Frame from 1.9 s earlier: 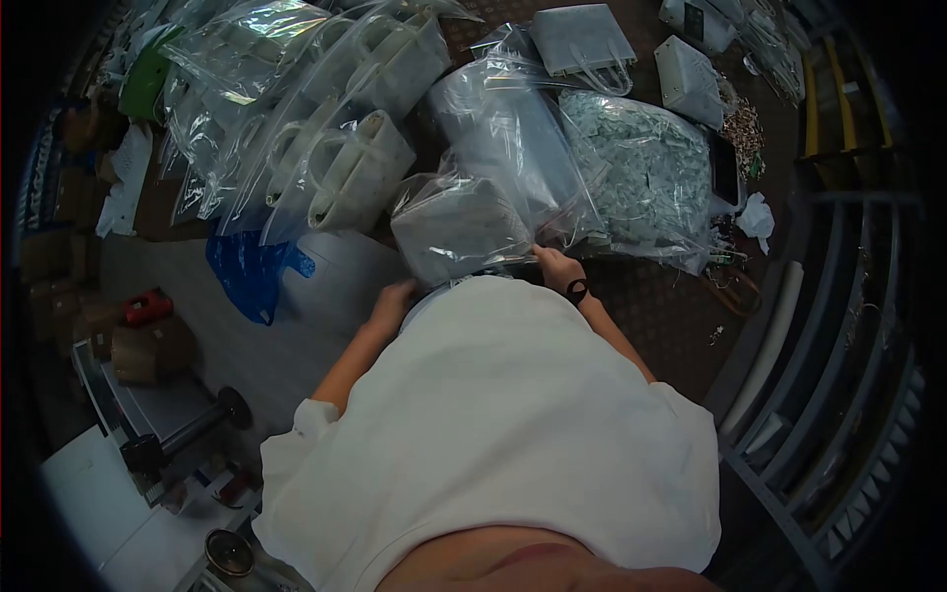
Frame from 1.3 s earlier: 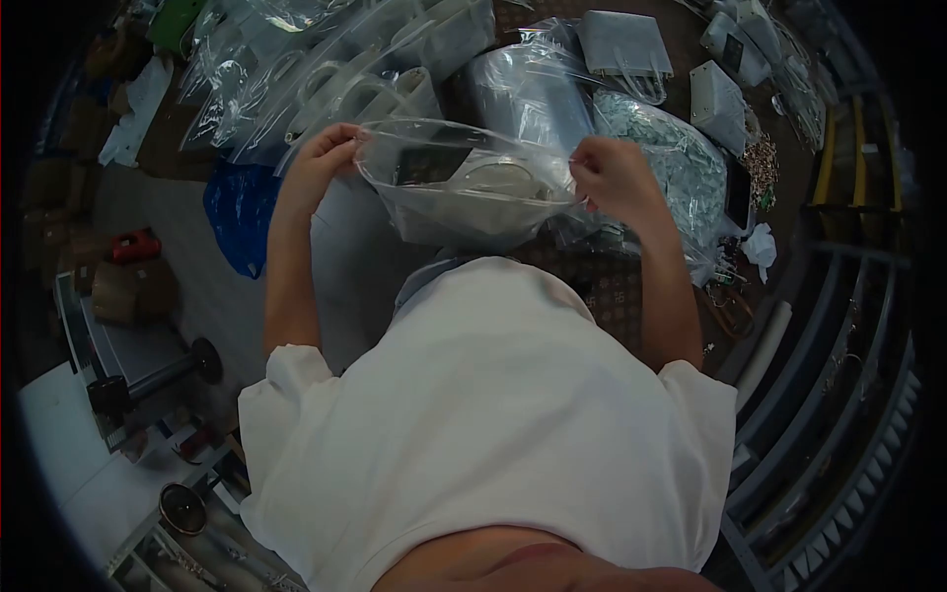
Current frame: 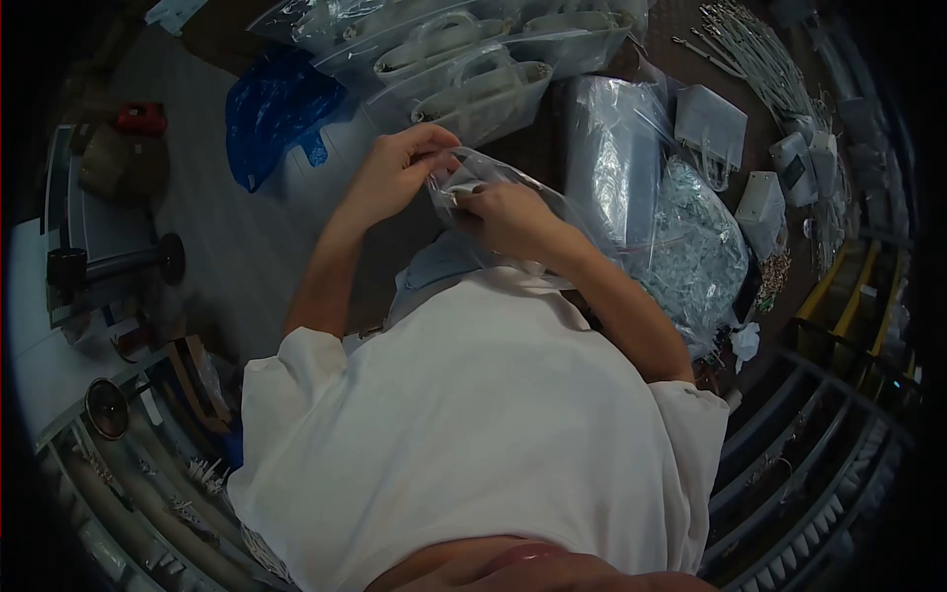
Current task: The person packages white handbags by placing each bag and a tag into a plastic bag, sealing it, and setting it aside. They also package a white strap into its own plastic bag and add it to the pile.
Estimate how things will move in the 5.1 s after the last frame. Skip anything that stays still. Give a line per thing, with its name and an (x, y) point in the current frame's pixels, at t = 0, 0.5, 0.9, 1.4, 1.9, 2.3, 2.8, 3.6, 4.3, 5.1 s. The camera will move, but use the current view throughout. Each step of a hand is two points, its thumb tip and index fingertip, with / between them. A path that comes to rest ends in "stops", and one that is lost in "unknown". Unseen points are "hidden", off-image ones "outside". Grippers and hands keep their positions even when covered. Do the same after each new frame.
white handbag: (491, 226) (502, 229) (490, 222) (506, 217) (535, 212) (538, 209) (549, 200) (589, 247) (556, 224) outside
clear plastic zip bag: (500, 207) (507, 221) (498, 210) (513, 211) (536, 212) (529, 205) (533, 198) (568, 228) (550, 219) outside
black tag: (468, 218) (495, 183) (473, 202) hidden hidden hidden hidden hidden hidden outside
left hand: (444, 153)/(455, 145) (437, 161)/(460, 135) (427, 163)/(455, 131) (436, 172)/(447, 148) (447, 138)/(460, 136) (442, 130)/(459, 121) (617, 284)/(623, 278) (575, 214)/(588, 210) (484, 161)/(503, 133) outside
right hand: (465, 220)/(475, 214) (498, 159)/(516, 168) (478, 197)/(492, 201) (574, 238)/(581, 196) (634, 286)/(642, 268) (628, 300)/(633, 298) (636, 304)/(644, 303) (666, 296)/(670, 297) (669, 291)/(672, 290) (653, 296)/(649, 294)

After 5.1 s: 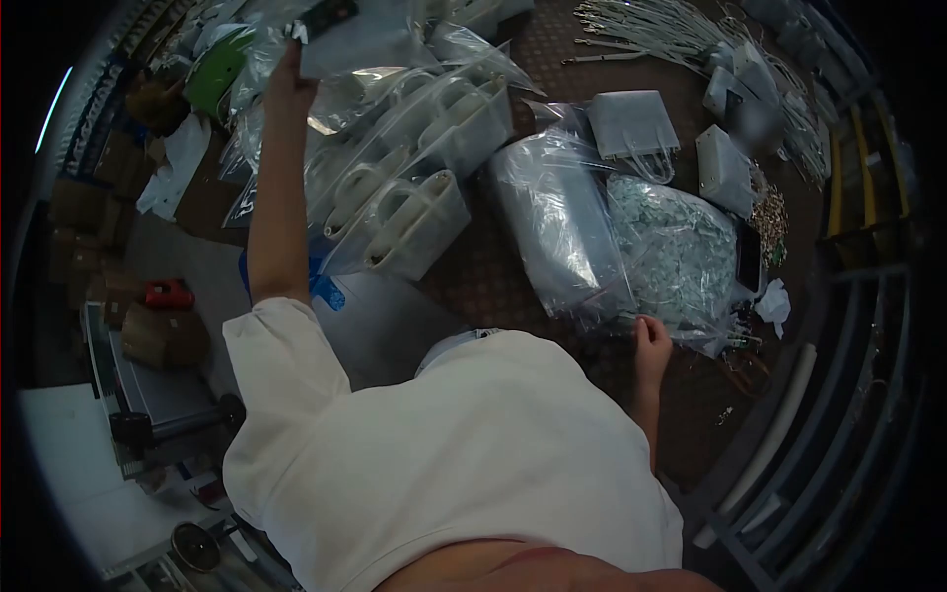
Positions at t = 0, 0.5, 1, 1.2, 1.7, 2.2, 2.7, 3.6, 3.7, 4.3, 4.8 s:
white handbag: (363, 36) (357, 20) (351, 6) stops
clear plastic zip bag: (363, 36) (353, 20) (344, 5) stops
clear plastic zip bag: hidden (561, 203) (575, 202) (586, 185) (584, 236) (587, 222) (594, 235) (566, 248) (573, 247) (580, 232) (548, 203)
left hand: (288, 38)/(304, 36) (549, 219)/(549, 216) (559, 165)/(555, 150) (557, 205)/(561, 199) (523, 274)/(522, 268) (565, 268)/(565, 268) (570, 282)/(566, 266) (575, 303)/(564, 270) (574, 299)/(563, 267) (542, 272)/(545, 268) (471, 216)/(472, 217)
right hand: (639, 320)/(636, 319) (597, 296)/(607, 278) (589, 313)/(598, 299) (592, 290)/(587, 284) (578, 271)/(574, 264) (591, 268)/(611, 266) (573, 263)/(569, 268) (560, 282)/(562, 288) (561, 276)/(565, 284) (545, 273)/(555, 281) (576, 279)/(587, 288)

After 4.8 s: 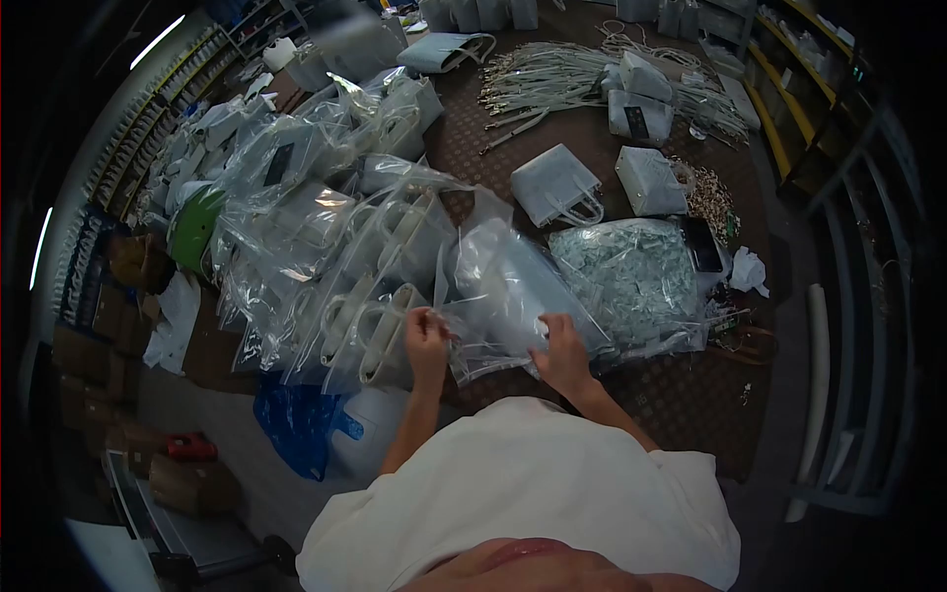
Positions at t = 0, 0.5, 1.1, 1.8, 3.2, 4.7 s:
white handbag: (555, 184) (555, 184) (555, 184) (546, 173) (503, 294) (478, 336)
clear plastic zip bag: (481, 281) (495, 307) (473, 238) (488, 254) (485, 279) (474, 333)
left hand: (430, 314)/(431, 314) (445, 308)/(446, 311) (423, 226)/(421, 225) (457, 245)/(455, 246) (530, 311)/(530, 306) (427, 386)/(437, 386)
right hand: (534, 335)/(546, 338) (533, 308)/(541, 282) (564, 226)/(562, 223) (554, 179)/(559, 180) (517, 339)/(516, 338) (540, 320)/(533, 310)

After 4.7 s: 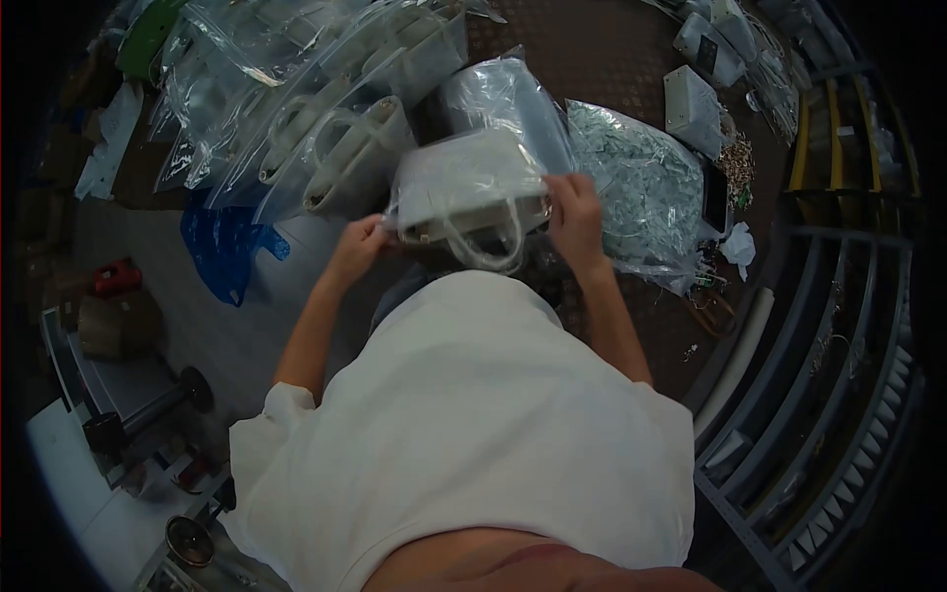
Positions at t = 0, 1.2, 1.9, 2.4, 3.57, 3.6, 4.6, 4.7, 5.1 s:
white handbag: (469, 185) (406, 231) (399, 226) (397, 239) (424, 232) (425, 233) (425, 261) (416, 260) (428, 245)
clear plastic zip bag: (466, 181) (401, 219) (403, 222) (402, 233) (434, 231) (434, 232) (434, 251) (424, 250) (444, 234)
black tag: hidden (495, 186) (422, 198) hidden hidden hidden hidden hidden hidden
left hand: (387, 228)/(398, 231) (367, 223)/(360, 206) (349, 219)/(342, 210) (315, 231)/(317, 218) (532, 212)/(533, 208) (532, 211)/(533, 208) (317, 236)/(319, 229) (317, 233)/(319, 223) (408, 244)/(407, 200)
right hand: (553, 194)/(550, 181) (526, 172)/(504, 171) (505, 194)/(506, 172) (538, 208)/(537, 192) (554, 214)/(556, 207) (555, 213)/(557, 206) (564, 191)/(566, 191) (566, 190)/(568, 190) (571, 187)/(571, 187)

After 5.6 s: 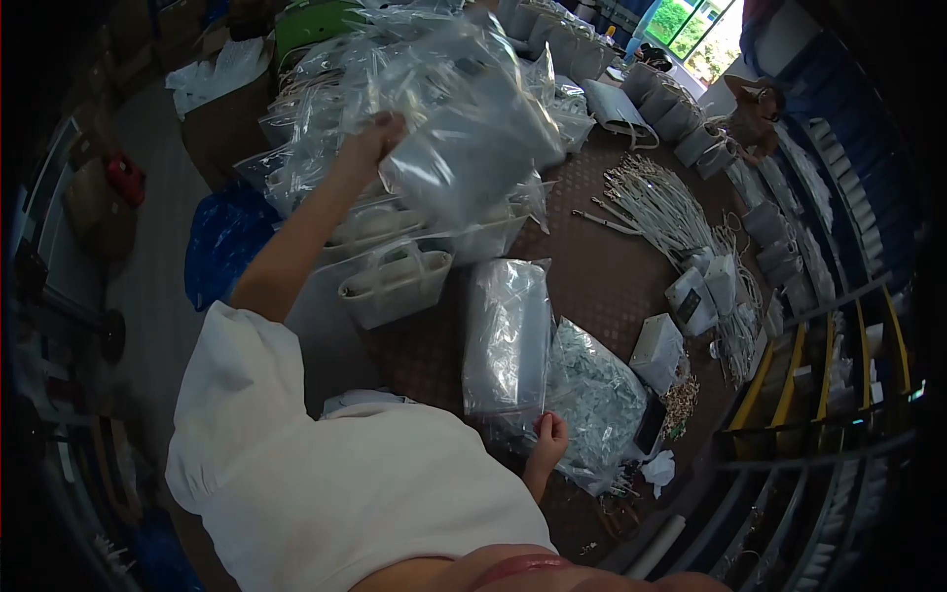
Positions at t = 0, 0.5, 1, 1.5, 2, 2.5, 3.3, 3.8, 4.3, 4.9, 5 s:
white handbag: (466, 155) (409, 83) (398, 106) (482, 177) stops
clear plastic zip bag: (456, 118) (400, 77) (388, 105) (478, 173) stops
clear plastic zip bag: hidden (509, 333) (509, 338) (506, 349) (597, 478) (531, 355) (542, 341) (547, 308) (549, 312) (538, 357) (546, 372)
white handbag: hidden hidden hidden hidden hidden hidden (636, 160) (580, 133) (602, 153) (626, 327) (626, 327)
left hand: (399, 117)/(403, 120) (365, 78)/(371, 87) (392, 127)/(386, 94) (422, 179)/(419, 137) (450, 232)/(457, 175) (531, 329)/(533, 323) (601, 248)/(613, 235) (582, 101)/(574, 88) (621, 148)/(619, 146) (665, 297)/(663, 282) (668, 317)/(674, 303)
right hand: (550, 415)/(547, 413) (511, 405)/(527, 397) (520, 402)/(523, 404) (528, 416)/(533, 420) (680, 473)/(677, 454) (602, 414)/(586, 384) (559, 372)/(557, 377) (550, 369)/(552, 375) (546, 371)/(548, 377) (569, 389)/(560, 393) (574, 393)/(562, 397)

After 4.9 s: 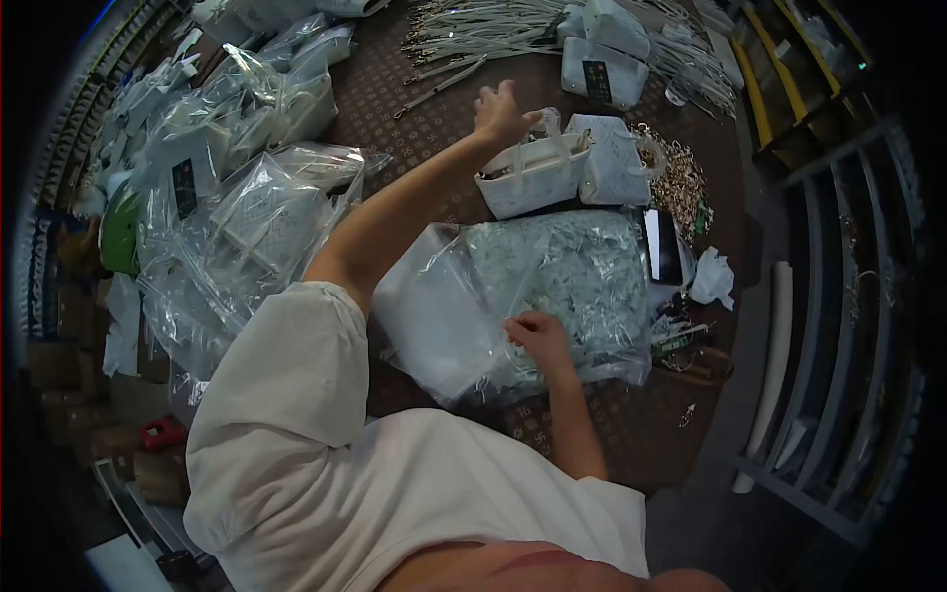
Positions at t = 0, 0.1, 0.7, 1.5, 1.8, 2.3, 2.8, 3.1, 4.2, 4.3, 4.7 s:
clear plastic zip bag: (451, 314) (470, 324) (469, 343) (492, 380) (433, 355) (431, 296) (423, 287) (439, 289) (409, 301) (405, 313) (409, 314)
white handbag: (533, 178) (533, 178) (533, 178) (533, 178) (533, 178) (530, 180) (563, 274) (503, 381) (494, 313) (486, 310) (467, 336)
black tag: hidden hidden hidden hidden hidden hidden (550, 182) (533, 201) (487, 254) (484, 252) (457, 297)
left hand: (534, 115)/(517, 100) (540, 148)/(531, 124) (464, 403)/(458, 391) (410, 383)/(408, 382) (369, 334)/(375, 335) (408, 299)/(401, 294) (390, 272)/(388, 272) (415, 270)/(412, 269) (424, 340)/(420, 339) (422, 354)/(420, 356) (415, 301)/(412, 300)
right hand: (507, 321)/(505, 327) (511, 325)/(505, 336) (463, 389)/(464, 390) (566, 325)/(567, 321) (458, 417)/(448, 399) (532, 156)/(537, 168) (614, 305)/(606, 276) (551, 388)/(543, 375) (541, 323)/(530, 316) (526, 323)/(518, 313) (487, 363)/(483, 346)

